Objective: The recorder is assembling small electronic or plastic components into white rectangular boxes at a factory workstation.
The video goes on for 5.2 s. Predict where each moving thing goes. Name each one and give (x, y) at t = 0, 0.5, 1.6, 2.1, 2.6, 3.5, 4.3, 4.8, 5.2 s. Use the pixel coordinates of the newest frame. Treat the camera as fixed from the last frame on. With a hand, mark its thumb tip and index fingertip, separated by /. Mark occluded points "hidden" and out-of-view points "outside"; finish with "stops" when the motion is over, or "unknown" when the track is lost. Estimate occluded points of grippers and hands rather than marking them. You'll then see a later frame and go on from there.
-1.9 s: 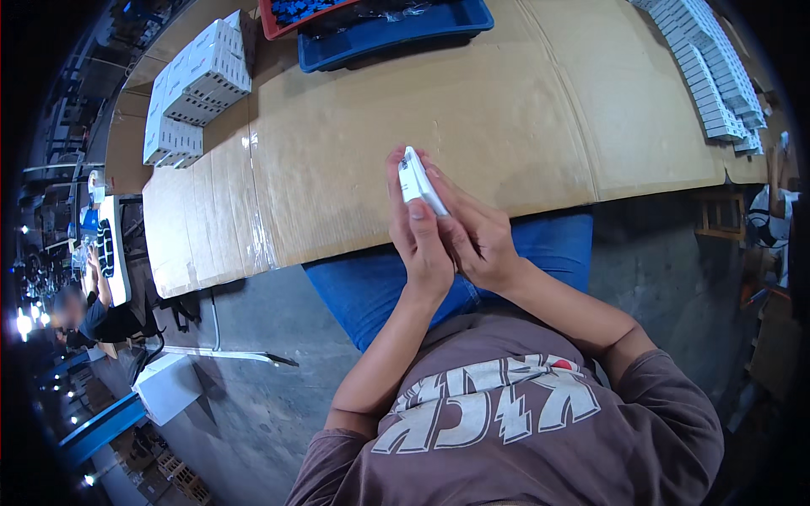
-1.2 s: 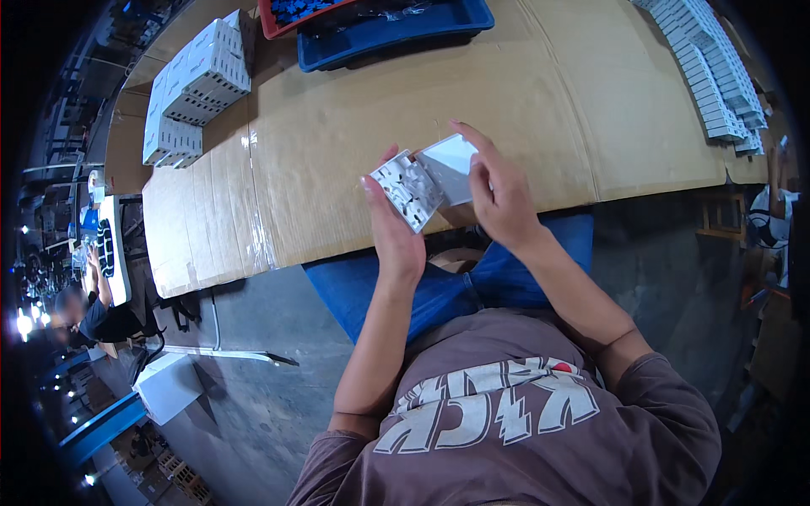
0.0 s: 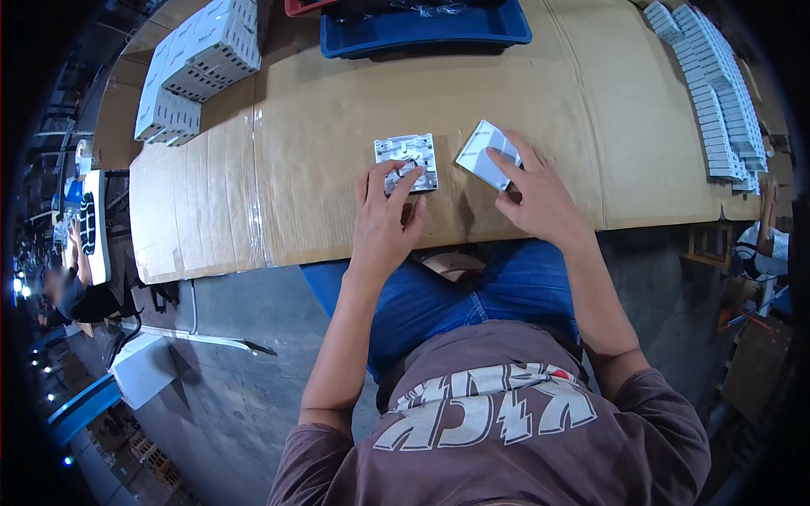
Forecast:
white square plastic housing base: (406, 163) (401, 149) (408, 134) stops
white square plastic cover: (490, 156) (478, 141) (485, 124) stops
small clear plastic bag: hidden hidden (427, 7) (463, 122) (436, 124) (435, 123) (422, 126) stops
left hand: (418, 203)/(421, 172) (423, 194)/(419, 172) (415, 206)/(401, 179) (438, 119)/(442, 121) (412, 132)/(427, 134) (440, 144)/(436, 139) (430, 156)/(422, 151) (425, 160)/(418, 155) (429, 160)/(423, 162)
right hand: (504, 190)/(494, 157) (493, 183)/(492, 164) (433, 19)/(439, 18) (480, 124)/(476, 98) (470, 108)/(451, 119) (456, 135)/(451, 126) (446, 140)/(440, 137) (440, 149)/(435, 144) (447, 140)/(444, 128)

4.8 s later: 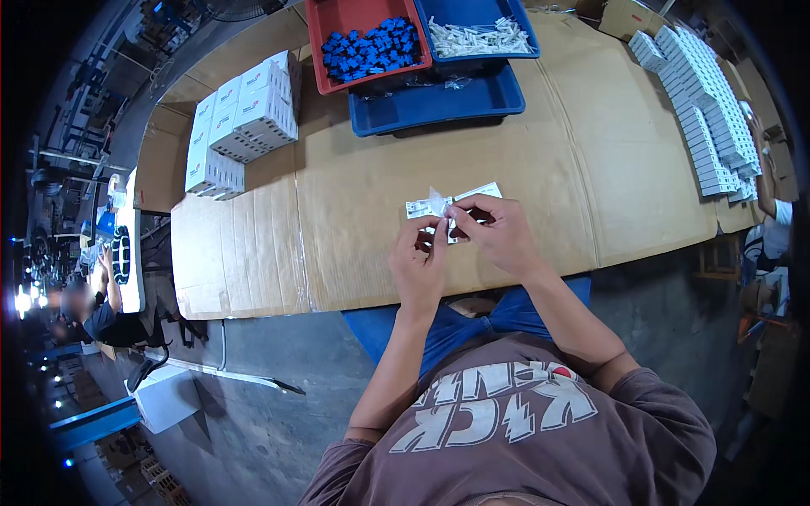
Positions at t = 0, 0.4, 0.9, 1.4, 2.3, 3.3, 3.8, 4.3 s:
small clear plastic bag: (440, 206) (439, 206) (446, 225) (442, 227) (442, 225) (440, 234) (445, 264) (448, 267)
left hand: (442, 228)/(436, 224) (445, 228)/(441, 229) (423, 215)/(434, 218) (424, 219)/(408, 207) (451, 244)/(441, 215) (456, 245)/(444, 225) (457, 268)/(450, 247) (458, 272)/(452, 251)
right hand: (453, 219)/(450, 214) (458, 213)/(455, 204) (455, 222)/(450, 217) (455, 227)/(450, 227) (459, 218)/(450, 216) (487, 128)/(480, 131) (501, 39)/(495, 40) (490, 41)/(490, 40)

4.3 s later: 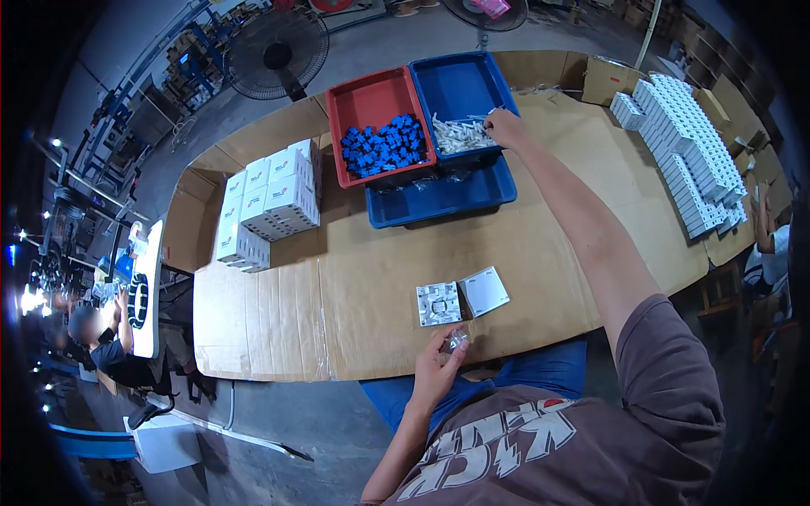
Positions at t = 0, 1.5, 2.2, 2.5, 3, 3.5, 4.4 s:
small clear plastic bag: (456, 340) (463, 313) (461, 314) (458, 312) (457, 330) (459, 334) (463, 303)
small metal screw: (486, 125) (459, 296) hidden hidden hidden hidden hidden
white plastic wall plug: hidden hidden hidden hidden hidden (501, 128) (485, 267)
left hand: (464, 344)/(459, 327) (444, 302)/(465, 301) (444, 301)/(464, 298) (440, 300)/(464, 299) (437, 316)/(469, 315) (443, 320)/(474, 318) (443, 292)/(472, 289)
right hand: (489, 130)/(489, 128) (464, 302)/(457, 302) (451, 302)/(450, 309) (453, 297)/(447, 306) (504, 142)/(497, 139) (505, 130)/(500, 127) (489, 267)/(484, 259)

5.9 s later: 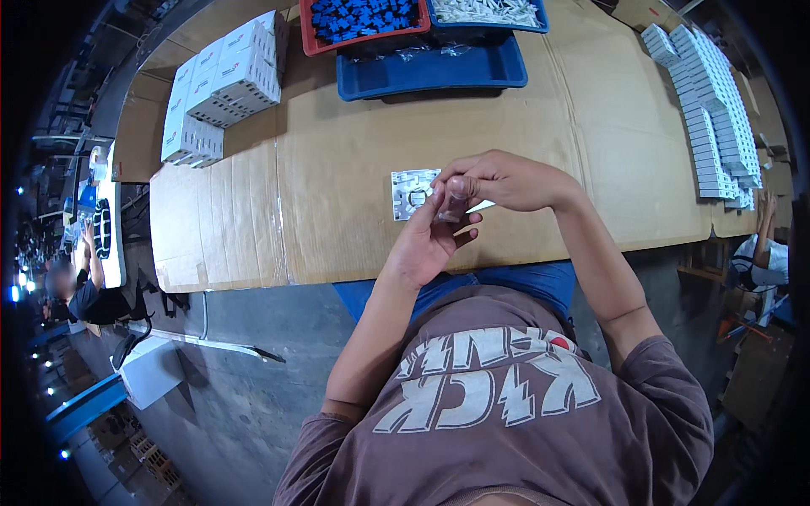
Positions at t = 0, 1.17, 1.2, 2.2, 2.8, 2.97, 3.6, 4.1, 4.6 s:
small clear plastic bag: (453, 202) (440, 231) (440, 232) (449, 211) stops
small metal screw: hidden hidden hidden (505, 74) (466, 181) (461, 182) (451, 194) hidden hidden
left hand: (432, 188)/(458, 187) (417, 215)/(454, 214) (417, 215)/(454, 214) (427, 195)/(466, 195) (433, 191)/(466, 190) (434, 190)/(465, 190) (431, 193)/(460, 195) (430, 197)/(456, 195) (432, 190)/(459, 192)
right hand: (450, 188)/(441, 197) (505, 12)/(502, 10) (505, 12)/(502, 11) (517, 71)/(514, 77) (472, 178)/(470, 174) (472, 182)/(468, 178) (463, 195)/(459, 187) (451, 201)/(437, 206) (451, 185)/(438, 195)

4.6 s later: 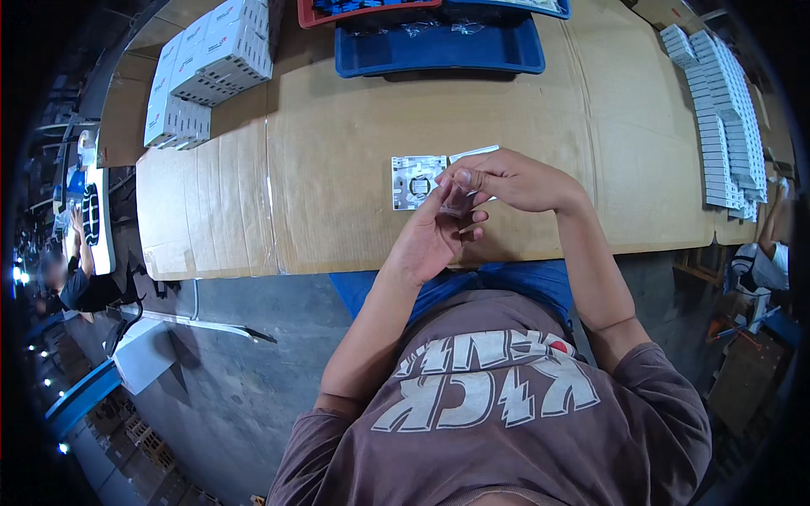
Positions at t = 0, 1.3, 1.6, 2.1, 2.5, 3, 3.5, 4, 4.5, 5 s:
small clear plastic bag: (457, 200) (422, 202) (420, 200) (430, 194) (437, 186) (436, 186) (443, 185) (442, 199) (438, 193) (440, 191)
white plastic wall plug: hidden outside outside (539, 9) (536, 28) (474, 106) (452, 161) (444, 192) hidden hidden
left hand: (437, 180)/(465, 184) (397, 189)/(435, 185) (396, 187)/(432, 184) (407, 181)/(446, 180) (416, 173)/(454, 169) (412, 170)/(451, 166) (420, 170)/(454, 171) (424, 181)/(453, 183) (416, 178)/(446, 182) (417, 181)/(442, 165)
right hand: (458, 178)/(443, 186) outside outside (550, 17)/(537, 6) (549, 34)/(535, 22) (482, 104)/(479, 97) (464, 159)/(461, 153) (453, 188)/(445, 184) (441, 192)/(437, 197) (439, 194)/(428, 193)

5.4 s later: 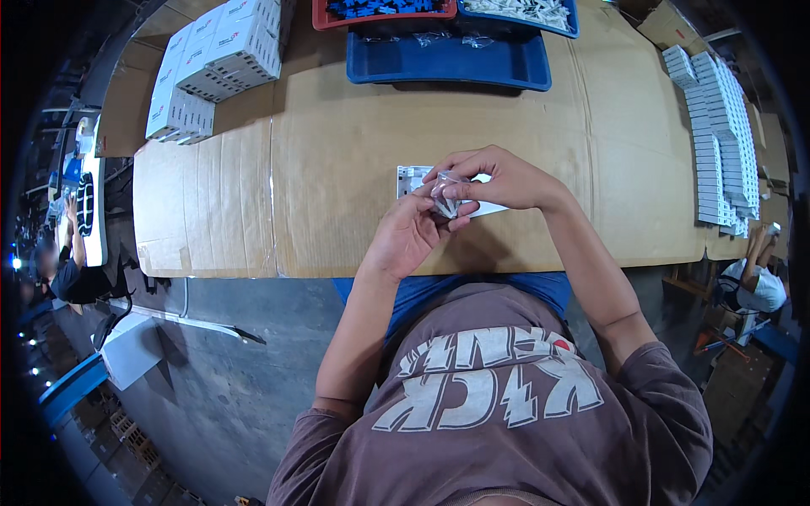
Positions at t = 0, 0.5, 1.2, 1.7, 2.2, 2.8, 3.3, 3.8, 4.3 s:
small clear plastic bag: (447, 196) (440, 198) (440, 201) (443, 205) (442, 205) (438, 204) (442, 212) (440, 205) (452, 204)
small metal screw: hidden hidden hidden hidden hidden hidden hidden (565, 11) (626, 7)
left hand: (427, 202)/(447, 172) (423, 200)/(446, 178) (422, 185)/(446, 179) (421, 181)/(452, 181) (425, 185)/(451, 184) (415, 185)/(449, 184) (421, 193)/(456, 198) (420, 189)/(455, 193) (433, 187)/(465, 191)
right hand: (448, 196)/(436, 193) (454, 217)/(437, 195) (454, 202)/(434, 190) (444, 193)/(434, 194) (438, 186)/(430, 193) (477, 99)/(471, 106) (569, 21)/(564, 8) (568, 18)/(564, 9) (646, 20)/(641, 14)

